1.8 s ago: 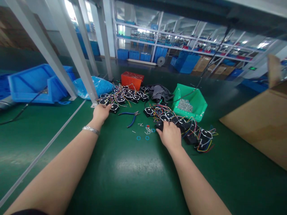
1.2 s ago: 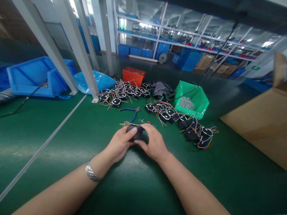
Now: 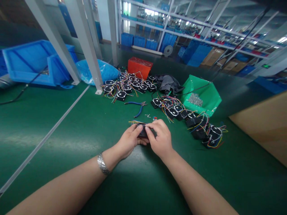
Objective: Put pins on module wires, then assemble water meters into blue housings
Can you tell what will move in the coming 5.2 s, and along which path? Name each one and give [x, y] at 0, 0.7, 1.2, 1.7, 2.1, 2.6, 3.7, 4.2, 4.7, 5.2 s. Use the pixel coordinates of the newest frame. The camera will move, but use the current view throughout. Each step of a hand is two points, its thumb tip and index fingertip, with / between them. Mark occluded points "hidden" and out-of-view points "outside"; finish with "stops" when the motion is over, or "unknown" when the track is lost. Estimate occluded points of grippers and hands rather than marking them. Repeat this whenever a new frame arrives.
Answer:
black module with colored wires: [143, 131] [139, 127] [141, 128] [141, 127] [140, 126] [142, 128] [141, 126] [138, 123] [142, 126] [145, 136]
left hand: [144, 126]/[146, 128] [142, 126]/[142, 125] [143, 125]/[143, 124] [139, 123]/[143, 121] [143, 130]/[140, 120] [145, 136]/[144, 120] [144, 132]/[142, 118] [141, 127]/[139, 116] [142, 132]/[141, 116] [146, 135]/[146, 127]
right hand: [150, 126]/[147, 126] [165, 122]/[164, 120] [154, 122]/[155, 122] [154, 124]/[154, 123] [156, 120]/[154, 122] [154, 123]/[154, 121] [149, 129]/[149, 129] [151, 129]/[146, 123] [161, 125]/[160, 127] [156, 125]/[155, 120]

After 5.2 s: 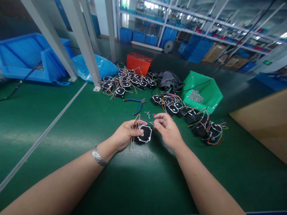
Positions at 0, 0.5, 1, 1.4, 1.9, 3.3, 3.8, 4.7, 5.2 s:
black module with colored wires: [144, 134] [144, 134] [144, 133] [144, 133] [148, 142] [112, 106] [109, 101] [103, 97] [103, 97]
black module with colored wires: [172, 109] [172, 109] [172, 109] [172, 109] [172, 109] [172, 110] [171, 113] [135, 123] [139, 121]
left hand: [145, 133]/[146, 124] [146, 133]/[145, 124] [145, 131]/[144, 122] [145, 132]/[140, 123] [149, 141]/[141, 136] [110, 104]/[107, 110] [121, 111]/[119, 106] [139, 119]/[138, 119] [134, 116]/[140, 119]
right hand: [155, 122]/[155, 118] [155, 124]/[154, 118] [161, 117]/[162, 115] [158, 121]/[158, 122] [149, 127]/[149, 123] [171, 116]/[172, 110] [170, 116]/[172, 114] [150, 123]/[148, 125] [148, 125]/[147, 126]

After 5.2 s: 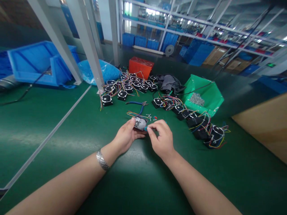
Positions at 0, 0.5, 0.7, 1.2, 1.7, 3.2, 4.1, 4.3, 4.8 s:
black module with colored wires: [141, 124] [143, 131] [142, 126] [136, 121] [136, 121] [141, 125] [144, 128] [141, 125] [129, 112]
left hand: [135, 118]/[142, 122] [143, 124]/[145, 126] [140, 122]/[142, 124] [136, 117]/[138, 120] [137, 116]/[139, 119] [143, 133]/[141, 119] [144, 132]/[143, 119] [140, 127]/[140, 116] [128, 114]/[127, 104]
right hand: [149, 127]/[148, 128] [150, 125]/[147, 124] [164, 120]/[163, 118] [153, 125]/[155, 119] [153, 124]/[154, 119] [148, 128]/[148, 127] [152, 124]/[151, 124] [153, 125]/[149, 122] [149, 124]/[149, 118]

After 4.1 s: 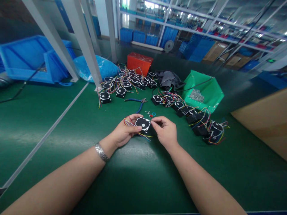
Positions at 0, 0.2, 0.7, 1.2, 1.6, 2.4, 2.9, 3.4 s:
black module with colored wires: [143, 125] [141, 122] [128, 109] [128, 109] [135, 117] [141, 131] stops
left hand: [143, 129]/[143, 116] [140, 124]/[139, 113] [127, 111]/[125, 101] [127, 111]/[126, 102] [132, 118]/[133, 111] [140, 129]/[143, 122] [141, 131]/[145, 124] [141, 131]/[144, 125]
right hand: [152, 121]/[151, 121] [153, 122]/[148, 119] [148, 121]/[149, 115] [142, 117]/[140, 118] [151, 123]/[147, 125] [155, 131]/[151, 133] [149, 128]/[149, 125] [149, 128]/[149, 128]

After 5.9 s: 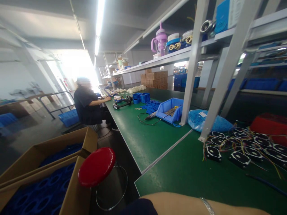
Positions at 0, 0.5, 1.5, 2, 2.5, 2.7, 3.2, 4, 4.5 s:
black module with colored wires: hidden [243, 196] [242, 174] stops

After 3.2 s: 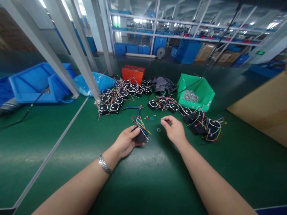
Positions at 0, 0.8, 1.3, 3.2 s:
small blue ring: [158, 125] [146, 130] [143, 133] hidden
right hand: [160, 123]/[159, 122] [150, 129]/[147, 129] [149, 128]/[145, 126] [187, 94]/[188, 93]

